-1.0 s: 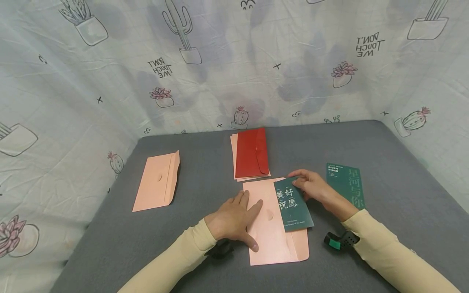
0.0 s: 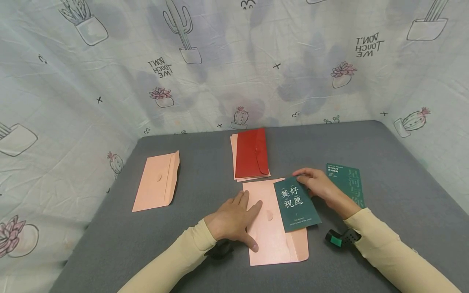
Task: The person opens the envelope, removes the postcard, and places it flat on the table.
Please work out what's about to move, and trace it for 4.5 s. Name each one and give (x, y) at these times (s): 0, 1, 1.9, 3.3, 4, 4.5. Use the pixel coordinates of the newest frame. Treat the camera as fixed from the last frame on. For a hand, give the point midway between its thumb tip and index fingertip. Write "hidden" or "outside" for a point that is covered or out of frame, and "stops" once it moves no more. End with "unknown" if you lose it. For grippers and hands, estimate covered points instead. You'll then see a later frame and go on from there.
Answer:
green postcard with white Chinese characters: (297, 203) (299, 201) (298, 199) (308, 183) (320, 174) (329, 170)
right hand: (294, 177) (297, 176) (298, 172) (313, 158) (328, 150) (339, 148)

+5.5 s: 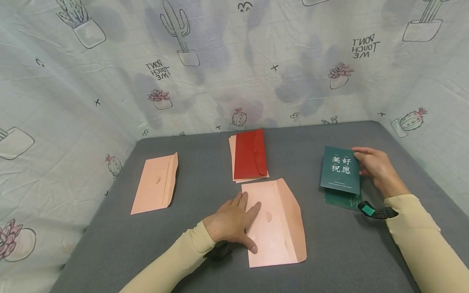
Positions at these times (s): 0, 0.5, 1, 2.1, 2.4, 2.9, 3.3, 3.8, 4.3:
right hand: (354, 151) (355, 154) (354, 157) (346, 151) (338, 148) (322, 150) (309, 158) (293, 171) (288, 179)

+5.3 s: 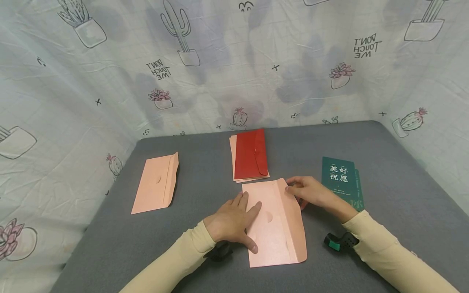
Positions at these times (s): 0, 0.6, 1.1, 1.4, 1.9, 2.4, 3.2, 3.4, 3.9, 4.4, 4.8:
pink envelope: (272, 223) (272, 222) (272, 221) (271, 226) (270, 226) (272, 227) (268, 228) (267, 229) (256, 233) (247, 234) (238, 232)

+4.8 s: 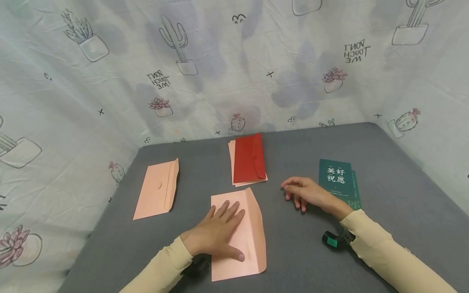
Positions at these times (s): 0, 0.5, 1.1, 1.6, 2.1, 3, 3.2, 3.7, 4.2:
pink envelope: (237, 234) (219, 228) (210, 220) (206, 214) (202, 207) (195, 198) stops
left hand: (242, 235) (226, 229) (215, 220) (209, 214) (205, 210) (198, 207) (200, 206) (215, 209) (219, 205)

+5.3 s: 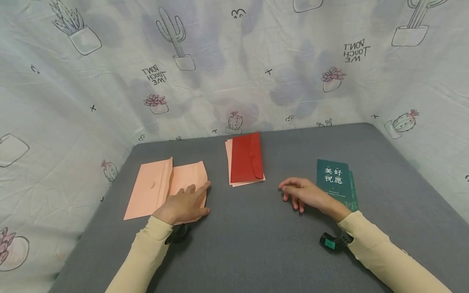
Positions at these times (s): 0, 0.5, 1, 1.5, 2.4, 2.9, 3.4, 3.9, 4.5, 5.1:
pink envelope: (186, 195) (183, 193) (179, 193) (174, 192) (168, 191) stops
pink envelope: (149, 188) (146, 188) (143, 188) (137, 188) (132, 189) stops
left hand: (206, 198) (203, 197) (199, 195) (194, 192) (188, 191) (187, 179) (192, 171) (216, 162) (232, 173) (228, 172)

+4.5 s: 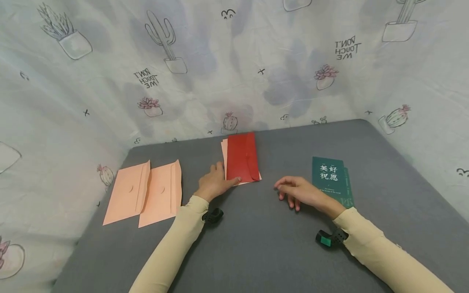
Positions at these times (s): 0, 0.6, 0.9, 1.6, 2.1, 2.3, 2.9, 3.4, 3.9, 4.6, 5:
red envelope: (243, 158) (240, 159) (240, 158) (237, 157) (237, 159) (234, 168) (233, 169) (234, 167) (228, 169) (233, 163) (240, 160)
left hand: (228, 173) (224, 172) (229, 173) (233, 171) (239, 176) (235, 171) (226, 169) (224, 168) (213, 166) (218, 164) (224, 160)

